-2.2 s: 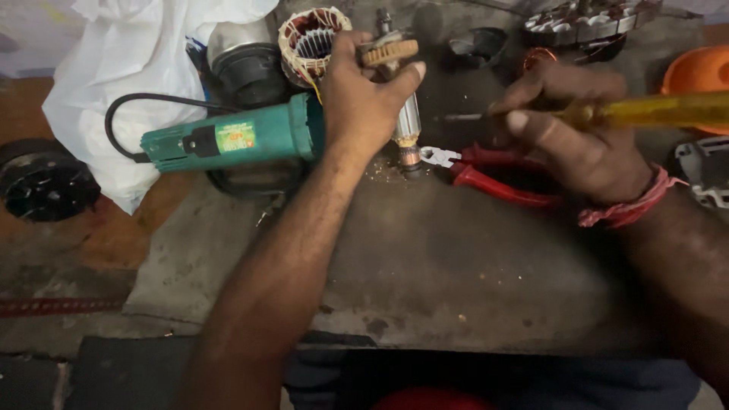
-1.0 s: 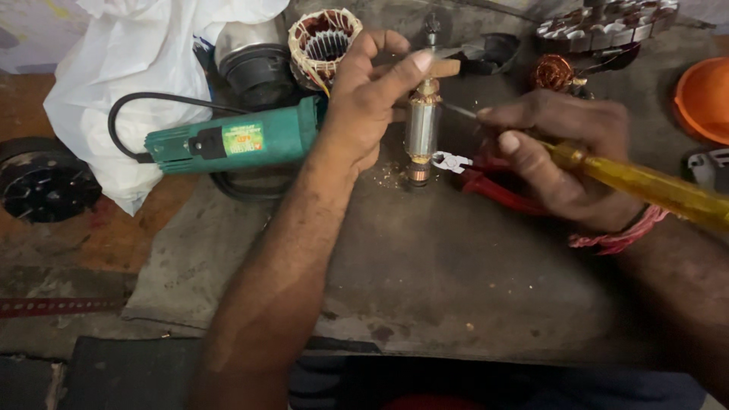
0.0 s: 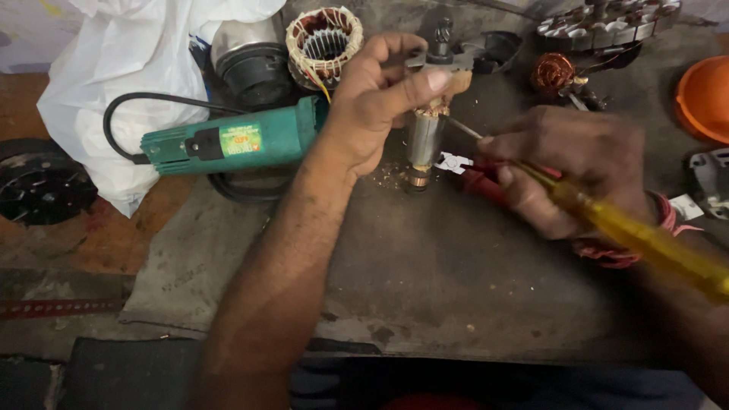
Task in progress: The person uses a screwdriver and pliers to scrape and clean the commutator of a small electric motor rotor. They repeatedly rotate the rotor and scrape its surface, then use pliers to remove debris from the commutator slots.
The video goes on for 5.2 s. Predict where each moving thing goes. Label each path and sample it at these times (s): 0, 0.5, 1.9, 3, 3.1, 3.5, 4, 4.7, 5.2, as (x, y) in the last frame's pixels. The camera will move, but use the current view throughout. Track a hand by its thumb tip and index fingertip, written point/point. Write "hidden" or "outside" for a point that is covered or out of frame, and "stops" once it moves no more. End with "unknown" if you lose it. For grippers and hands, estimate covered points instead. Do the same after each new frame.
electric motor rotor: (429, 113) (427, 112) (436, 120) (409, 104) (406, 101) (397, 90) stops
yellow-handled screwdriver: (569, 197) (596, 104) (577, 102) (502, 103) (473, 117) (452, 140) stops
red-handled cutting pliers: (493, 180) (493, 180) (493, 180) (493, 180) (493, 180) (490, 178) (517, 124) (484, 93) (480, 101)
left hand: (431, 76)/(423, 43) (423, 78)/(416, 45) (419, 78)/(448, 50) (410, 65)/(414, 51) (404, 65)/(405, 43) (411, 65)/(384, 26) (408, 57)/(389, 20) (410, 71)/(390, 13) (416, 73)/(401, 28)
right hand: (494, 153)/(488, 146) (543, 96)/(513, 116) (529, 100)/(501, 111) (491, 121)/(505, 66) (491, 119)/(511, 85) (490, 206)/(494, 163) (520, 138)/(507, 132) (498, 123)/(489, 92) (496, 125)/(489, 97)

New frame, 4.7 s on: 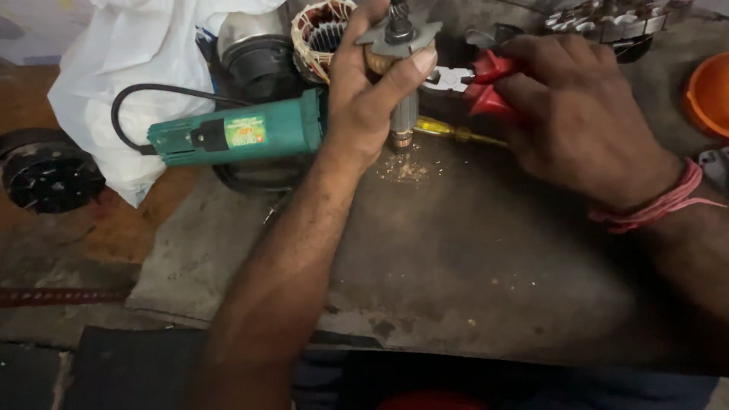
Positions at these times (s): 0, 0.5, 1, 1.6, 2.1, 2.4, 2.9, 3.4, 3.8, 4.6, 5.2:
electric motor rotor: (403, 82) (403, 83) (400, 82) (403, 83) (402, 82) (401, 81) (402, 96) (404, 107) (404, 106) (410, 102) (401, 105)
red-handled cutting pliers: (497, 87) (492, 95) (493, 103) (492, 95) (488, 101) (488, 103) (485, 93) (485, 99) (479, 103) (508, 105) (483, 97)
left hand: (421, 63)/(400, 2) (426, 65)/(412, 19) (419, 58)/(403, 12) (428, 63)/(414, 19) (427, 65)/(413, 16) (420, 49)/(406, 27) (399, 51)/(394, 0) (411, 48)/outside (418, 47)/(409, 7) (414, 50)/(426, 41) (408, 54)/(415, 39)
right hand: (510, 118)/(502, 85) (508, 120)/(502, 90) (486, 144)/(499, 98) (494, 121)/(501, 89) (492, 124)/(507, 102) (488, 131)/(502, 108) (503, 118)/(490, 81) (512, 105)/(494, 73) (501, 121)/(505, 89) (507, 136)/(518, 100) (509, 115)/(507, 76)

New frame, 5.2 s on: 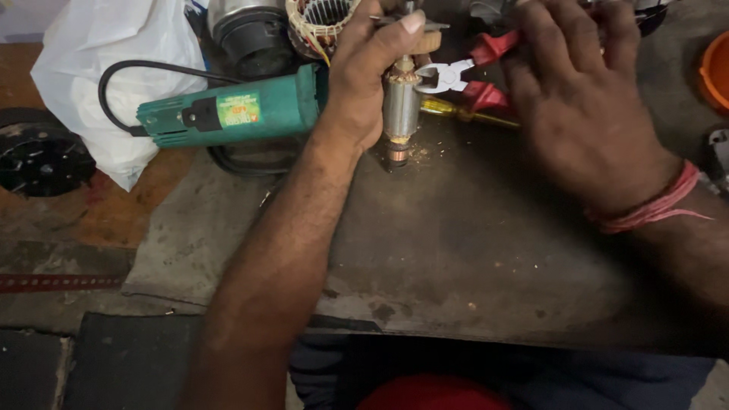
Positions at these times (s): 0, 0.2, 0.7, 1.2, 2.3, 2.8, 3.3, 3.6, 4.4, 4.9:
electric motor rotor: (402, 82) (405, 82) (408, 83) (407, 84) (411, 82) (406, 70) (433, 75) (432, 68) (428, 19) (414, 23)
yellow-handled screwdriver: (464, 113) (464, 113) (464, 113) (464, 113) (464, 113) (514, 69) (601, 45) (601, 67) (570, 178) (558, 97)
red-handled cutting pliers: (491, 73) (492, 74) (495, 80) (494, 83) (501, 172) stops
left hand: (410, 25)/(418, 9) (416, 25)/(422, 7) (440, 28)/(427, 14) (436, 33)/(427, 7) (412, 32)/outside (385, 1)/outside (407, 11)/outside (400, 6)/outside outside outside
right hand: (517, 93)/(516, 51) (518, 90)/(519, 51) (521, 96)/(526, 64) (522, 96)/(526, 72) (498, 146)/(513, 105) (511, 82)/(515, 66) (579, 64)/(579, 33) (642, 150)/(591, 27) (563, 201)/(555, 97) (570, 121)/(572, 66)

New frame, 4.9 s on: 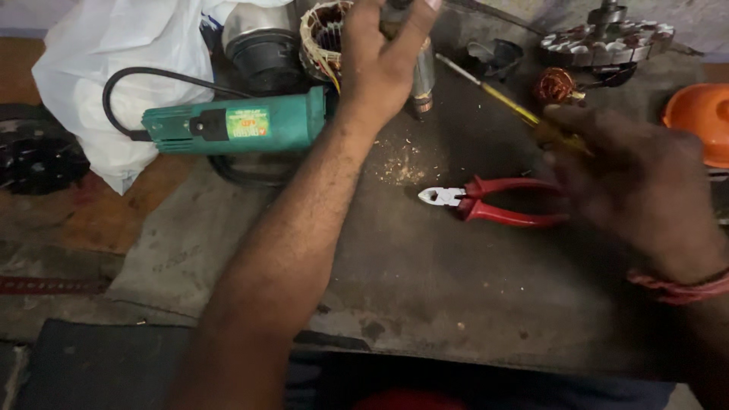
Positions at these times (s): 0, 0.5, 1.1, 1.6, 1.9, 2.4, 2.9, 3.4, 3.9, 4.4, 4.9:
yellow-handled screwdriver: (547, 132) (521, 123) (522, 124) (516, 137) (515, 131) (516, 138) (516, 140) (516, 149) (510, 151) (520, 149) (517, 148)
left hand: (434, 5)/outside outside/(417, 8) outside/(419, 8) (430, 0)/outside outside outside outside (426, 5)/(419, 11) (426, 7)/(418, 11) (417, 7)/(409, 13) (412, 8)/(410, 22)
right hand: (551, 152)/(554, 105) (533, 134)/(527, 101) (531, 141)/(521, 111) (524, 145)/(512, 131) (525, 152)/(516, 120) (520, 151)/(514, 131) (522, 154)/(518, 134) (516, 158)/(508, 147) (508, 161)/(512, 153) (532, 164)/(521, 143) (526, 162)/(516, 141)

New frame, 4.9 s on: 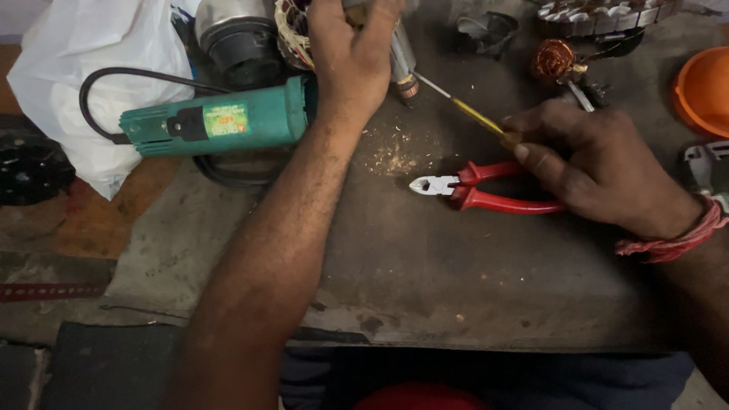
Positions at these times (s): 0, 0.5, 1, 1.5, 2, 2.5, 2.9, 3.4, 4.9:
yellow-handled screwdriver: (511, 140) (510, 149) (509, 145) (508, 141) (499, 139) (506, 144) (503, 146) (494, 141) (497, 141)
left hand: outside/(392, 9) outside/(403, 9) outside/(393, 15) outside outside outside outside outside (403, 1)/outside
right hand: (523, 154)/(512, 131) (518, 168)/(508, 141) (515, 164)/(508, 138) (507, 157)/(500, 135) (501, 154)/(499, 130) (511, 162)/(502, 134) (524, 167)/(504, 129) (505, 162)/(499, 143) (505, 162)/(503, 144)

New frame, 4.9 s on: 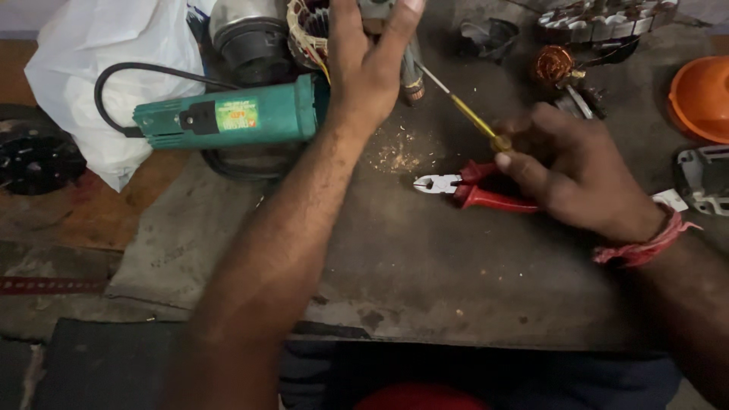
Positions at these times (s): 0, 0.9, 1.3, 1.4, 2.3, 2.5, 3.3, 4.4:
yellow-handled screwdriver: (500, 142) (504, 136) (504, 136) (505, 140) (520, 129) (512, 132) (534, 115) (510, 127)
left hand: (412, 5)/outside (398, 6)/outside (407, 10)/outside (410, 9)/(407, 4) (406, 16)/outside (407, 12)/outside (399, 12)/outside (396, 15)/outside
right hand: (508, 163)/(506, 145) (509, 151)/(501, 116) (511, 143)/(505, 114) (508, 150)/(501, 126) (527, 144)/(520, 115) (521, 148)/(514, 113) (547, 134)/(544, 109) (512, 211)/(527, 193)

